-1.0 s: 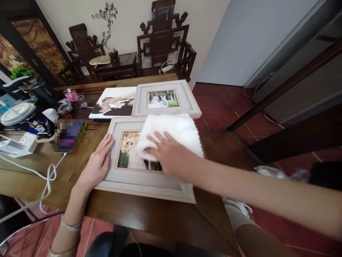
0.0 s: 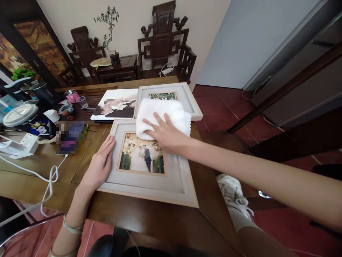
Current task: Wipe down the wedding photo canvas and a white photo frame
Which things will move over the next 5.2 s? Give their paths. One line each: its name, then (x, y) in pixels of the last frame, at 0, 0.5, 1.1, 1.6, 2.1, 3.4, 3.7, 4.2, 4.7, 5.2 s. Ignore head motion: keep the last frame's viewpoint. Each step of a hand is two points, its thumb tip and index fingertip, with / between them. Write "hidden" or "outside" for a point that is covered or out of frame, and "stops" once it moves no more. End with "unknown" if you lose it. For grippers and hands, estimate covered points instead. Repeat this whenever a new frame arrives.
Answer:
white fluffy cloth: (162, 120) (158, 168) (167, 175) (153, 122) (146, 163) (139, 166) (204, 174) (167, 119) (156, 118) (207, 176)
right hand: (162, 137)/(144, 131) (155, 200)/(129, 187) (158, 193)/(141, 188) (152, 145)/(134, 135) (143, 195)/(122, 180) (137, 206)/(125, 198) (168, 201)/(167, 207) (161, 135)/(145, 132) (158, 133)/(147, 137) (175, 193)/(174, 198)

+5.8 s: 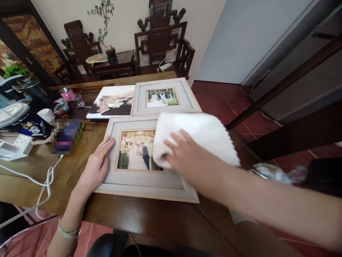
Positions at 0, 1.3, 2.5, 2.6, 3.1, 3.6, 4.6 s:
white fluffy cloth: (192, 141) (166, 134) (157, 138) (162, 176) (140, 123) (140, 147) hidden
left hand: (109, 153)/(117, 141) (111, 154)/(117, 142) (110, 153)/(117, 142) (110, 153)/(118, 142) (110, 152)/(116, 139) (110, 152)/(112, 136) (110, 153)/(115, 141)
right hand: (177, 165)/(168, 162) (166, 157)/(140, 145) (147, 160)/(135, 153) (141, 196)/(131, 190) (136, 145)/(124, 138) (135, 176)/(121, 170) unknown

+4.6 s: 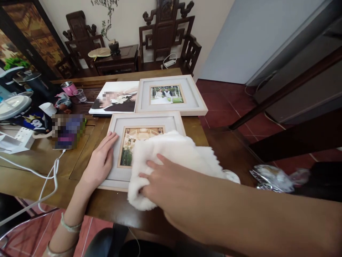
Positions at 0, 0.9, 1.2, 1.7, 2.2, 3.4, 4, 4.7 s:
white fluffy cloth: hidden (203, 123) (131, 119) (190, 113) (213, 163) (176, 129) (167, 121) (157, 135)

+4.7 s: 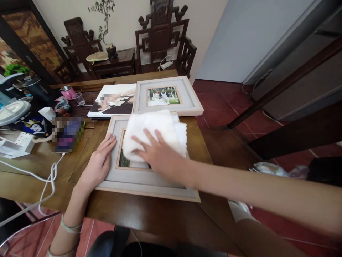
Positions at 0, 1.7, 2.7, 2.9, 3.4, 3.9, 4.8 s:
white fluffy cloth: (154, 136) (165, 171) (164, 115) (131, 115) (185, 110) (181, 125) (174, 153)
right hand: (150, 158)/(131, 150) (143, 210)/(138, 200) (155, 131)/(144, 130) (130, 132)/(122, 132) (179, 127)/(172, 133) unknown

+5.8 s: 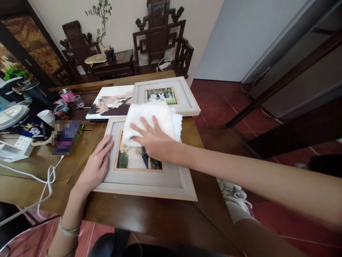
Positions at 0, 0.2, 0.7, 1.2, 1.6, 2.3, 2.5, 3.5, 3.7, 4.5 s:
white fluffy cloth: (152, 125) (153, 139) (140, 134) (136, 161) (172, 167) (209, 153) (195, 126) (131, 120) (164, 113) (187, 137)
left hand: (111, 153)/(117, 141) (111, 153)/(116, 141) (111, 152)/(115, 139) (105, 154)/(108, 134) (111, 152)/(114, 138) (110, 153)/(117, 140) stops
right hand: (146, 146)/(131, 140) (142, 168)/(129, 157) (133, 156)/(121, 151) (129, 190)/(122, 186) (170, 206)/(161, 208) (190, 181)/(182, 187) (186, 149)/(173, 151) (129, 136)/(122, 137) (162, 127)/(154, 134) (180, 148)/(169, 156)

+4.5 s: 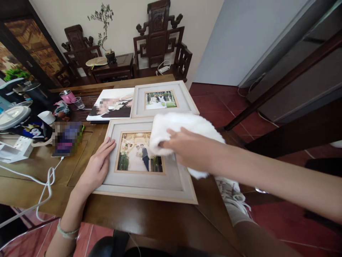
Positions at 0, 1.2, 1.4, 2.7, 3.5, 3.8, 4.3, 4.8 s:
white fluffy cloth: (186, 139) (168, 152) (162, 181) (134, 123) (167, 171) (147, 171) (198, 134) (217, 182)
left hand: (110, 156)/(119, 144) (111, 154)/(118, 144) (110, 155)/(118, 143) (109, 152)/(110, 136) (111, 153)/(114, 140) (111, 155)/(117, 142) stops
right hand: (180, 150)/(169, 157) (160, 186)/(141, 170) (149, 217)/(132, 204) (127, 145)/(118, 139) (161, 214)/(150, 211) (144, 209)/(131, 205) (187, 155)/(170, 157) (182, 204)/(179, 209)

